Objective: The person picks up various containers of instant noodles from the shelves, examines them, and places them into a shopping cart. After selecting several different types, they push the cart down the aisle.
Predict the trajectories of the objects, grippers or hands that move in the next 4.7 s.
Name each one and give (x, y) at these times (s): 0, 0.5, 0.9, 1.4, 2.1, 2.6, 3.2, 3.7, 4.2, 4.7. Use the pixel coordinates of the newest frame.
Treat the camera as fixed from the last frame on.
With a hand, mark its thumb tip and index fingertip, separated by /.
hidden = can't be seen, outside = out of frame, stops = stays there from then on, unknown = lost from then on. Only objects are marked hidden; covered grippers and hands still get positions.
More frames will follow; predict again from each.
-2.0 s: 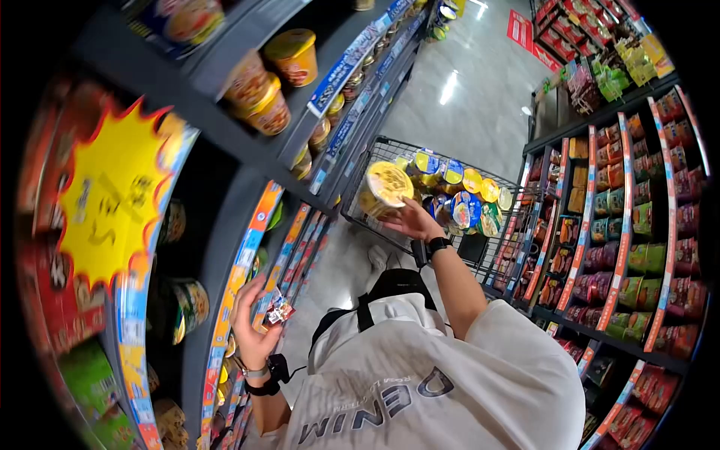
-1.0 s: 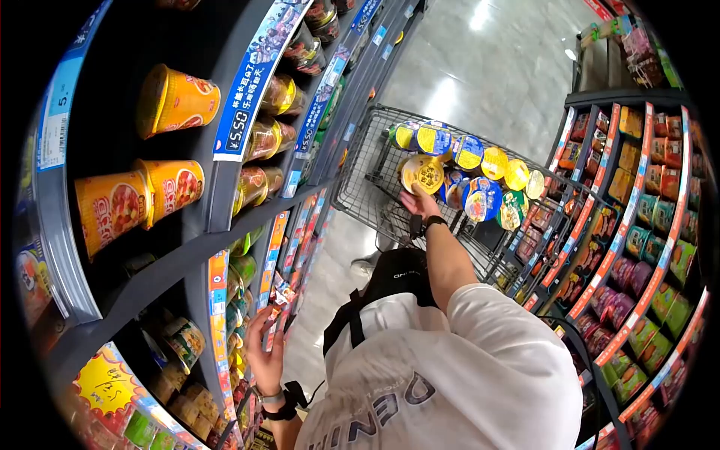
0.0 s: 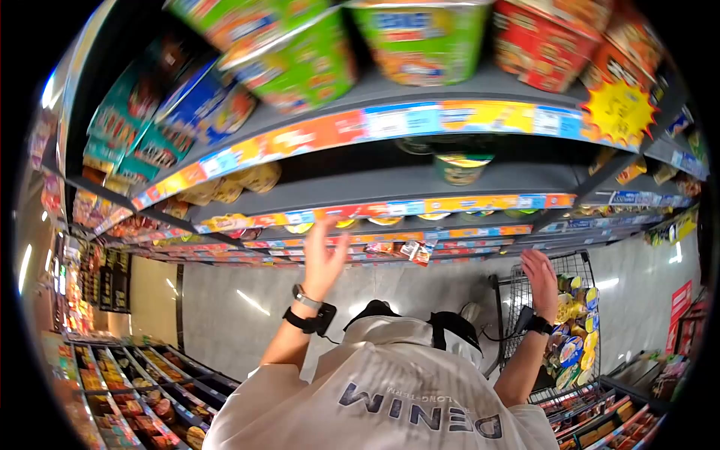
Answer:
yellow noodle bowl: (261, 177) (234, 187) (236, 175) (347, 231) (574, 322) (577, 322) (575, 321) (502, 326) stops
left hand: (346, 233)/(340, 217) (229, 168)/(222, 159) (244, 175)/(227, 159) (357, 265)/(328, 206) (500, 268)/(496, 234) (494, 264)/(497, 249) (506, 272)/(509, 257) (483, 275)/(490, 263) (353, 279)/(357, 263) (280, 281)/(285, 271)
right hand: (545, 260)/(534, 245) (259, 168)/(261, 152) (269, 150)/(268, 142) (381, 259)/(396, 219) (570, 330)/(557, 323) (570, 333)/(563, 323) (566, 329)/(558, 323) (546, 318)/(536, 318) (532, 326)/(522, 328) (499, 330)/(500, 337)

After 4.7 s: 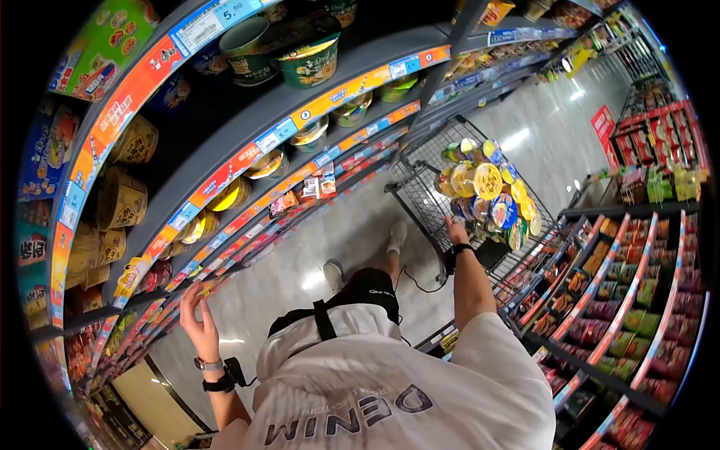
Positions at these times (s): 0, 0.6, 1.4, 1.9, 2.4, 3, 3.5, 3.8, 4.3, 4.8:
yellow noodle bowl: (100, 248) (100, 248) (96, 252) (194, 258) (366, 169) (390, 177) (396, 178) stops
left hand: (202, 295)/(200, 282) (159, 321)/(151, 309) (89, 250)/(81, 256) (202, 285)/(177, 258) (296, 242)/(277, 183) (302, 241)/(304, 208) (326, 224)/(327, 195) (306, 226)/(309, 200) (196, 278)/(195, 260) (87, 285)/(72, 291)
right hand: (444, 213)/(449, 219) (426, 263)/(429, 248) (341, 194)/(342, 171) (227, 260)/(219, 225) (382, 184)/(366, 179) (394, 185)/(387, 184) (385, 188)/(381, 191) (392, 189)/(385, 199) (396, 217)/(402, 222) (335, 232)/(351, 210)

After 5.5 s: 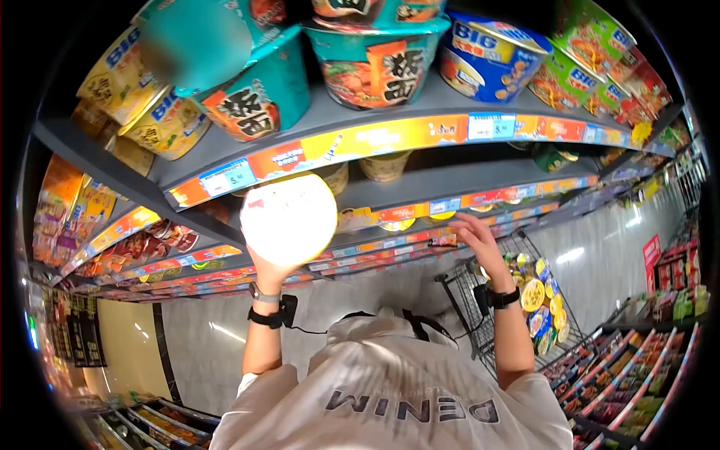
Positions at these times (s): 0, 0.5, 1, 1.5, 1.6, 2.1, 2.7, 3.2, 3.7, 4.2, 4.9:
yellow noodle bowl: (288, 219) (410, 241) (499, 270) (489, 270) stops
yellow noodle bowl: (384, 168) (384, 168) (384, 168) (384, 168) (384, 168) (384, 168) (384, 168) (399, 146) (530, 231) (512, 277) (504, 275)
left hand: (307, 238)/(263, 204) (409, 272)/(400, 222) (422, 288)/(428, 260) (431, 278)/(435, 258) (435, 278)/(440, 258) (446, 264)/(451, 247) (376, 225)/(376, 210) (376, 178)/(368, 158) (434, 244)/(442, 223) (428, 261)/(432, 241) (418, 278)/(420, 273)
right hand: (461, 229)/(457, 211) (451, 252)/(436, 231) (502, 280)/(494, 279) (491, 279)/(488, 278) (490, 278)/(488, 277) (495, 266)/(491, 266) (484, 191)/(476, 185) (426, 142)/(414, 132) (540, 251)/(535, 239) (510, 284)/(505, 283) (500, 299)/(495, 298)

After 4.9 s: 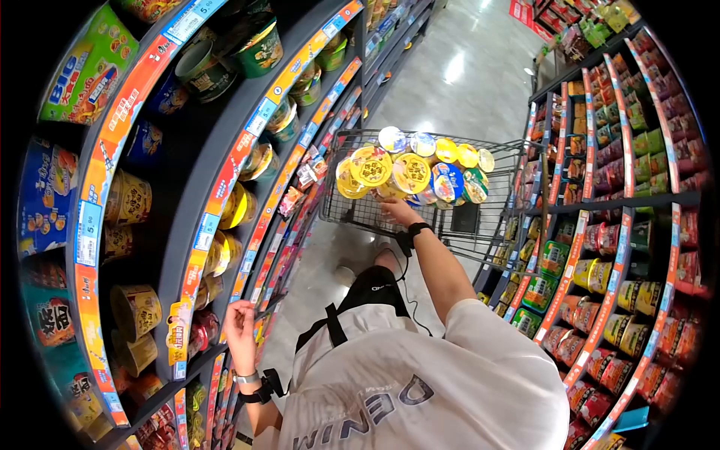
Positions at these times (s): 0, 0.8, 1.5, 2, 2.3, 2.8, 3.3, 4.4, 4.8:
left hand: (250, 308)/(248, 302) (244, 328)/(247, 327) (226, 390)/(224, 386) outside/(244, 449) outside outside outside outside (211, 440)/(206, 415)
right hand: (381, 199)/(380, 199) (417, 245)/(426, 249) (397, 271)/(397, 250) (415, 303)/(411, 298) (408, 323)/(406, 320) (382, 343)/(390, 328) (184, 447)/(171, 434) outside (237, 440)/(228, 417)

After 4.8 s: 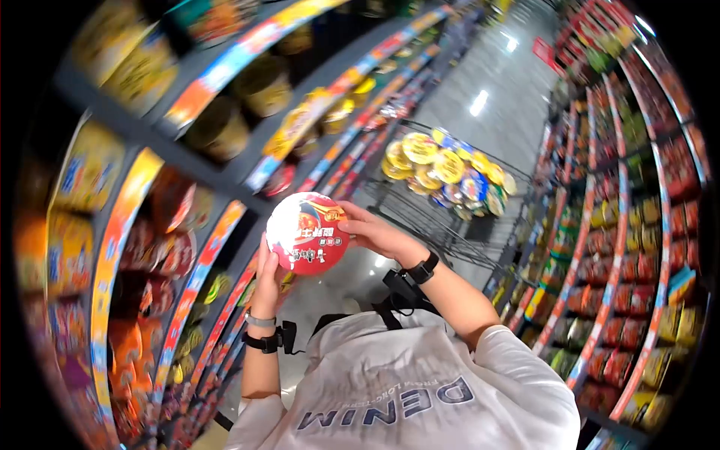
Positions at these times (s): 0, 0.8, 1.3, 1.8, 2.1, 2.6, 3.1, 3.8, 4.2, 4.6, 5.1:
red noodle bowl: (308, 233) (459, 221) (443, 233) (446, 226) stops
red noodle bowl: (144, 250) (144, 250) (144, 250) (144, 250) (144, 250) (144, 250) (147, 255) (212, 291) (336, 229) (467, 208) (464, 231)
left hand: (271, 249)/(273, 225) (409, 184)/(399, 188) (406, 234)/(404, 225) (397, 243)/(394, 232) (370, 266)/(362, 254) (204, 310)/(187, 300) (142, 247)/(133, 243) (235, 310)/(183, 281) (306, 288)/(273, 237) (385, 218)/(370, 190) (438, 197)/(413, 180)
right hand: (338, 218)/(326, 204) (470, 223)/(467, 227) (452, 231)/(450, 233) (446, 228)/(441, 222) (439, 222)/(443, 220) (389, 200)/(386, 195) (242, 281)/(231, 276) (223, 261)/(220, 246) (364, 217)/(356, 212) (476, 205)/(467, 213) (467, 229)/(464, 232)

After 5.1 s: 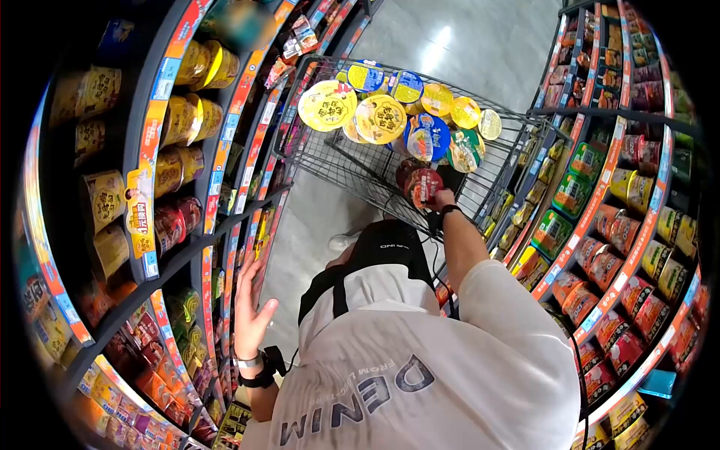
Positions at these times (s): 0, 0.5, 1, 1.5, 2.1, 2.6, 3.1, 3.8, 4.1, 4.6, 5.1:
red noodle bowl: (424, 188) (424, 181) (410, 182) (414, 192) (414, 192) (414, 192) (414, 192) hidden hidden hidden hidden
red noodle bowl: (150, 350) (150, 350) (150, 350) (150, 350) (154, 357) (173, 349) (210, 319) (447, 194) (441, 190) (446, 190) (442, 195)
left hand: (279, 297)/(258, 257) (288, 292)/(269, 255) (223, 309)/(225, 303) (160, 366)/(155, 371) (162, 360)/(153, 368) (196, 357)/(164, 346) (191, 313)/(198, 279) (210, 252)/(215, 225) (216, 251)/(216, 226) (229, 244)/(229, 223) (221, 283)/(218, 265)
right hand: (430, 183)/(428, 184) (439, 172)/(441, 171) (411, 168)/(410, 166) (280, 197)/(280, 191) (203, 297)/(201, 288) (176, 364)/(166, 328) (218, 337)/(214, 292) (454, 190)/(444, 186) (445, 191)/(437, 183) (445, 198)/(436, 185) (357, 189)/(365, 188)

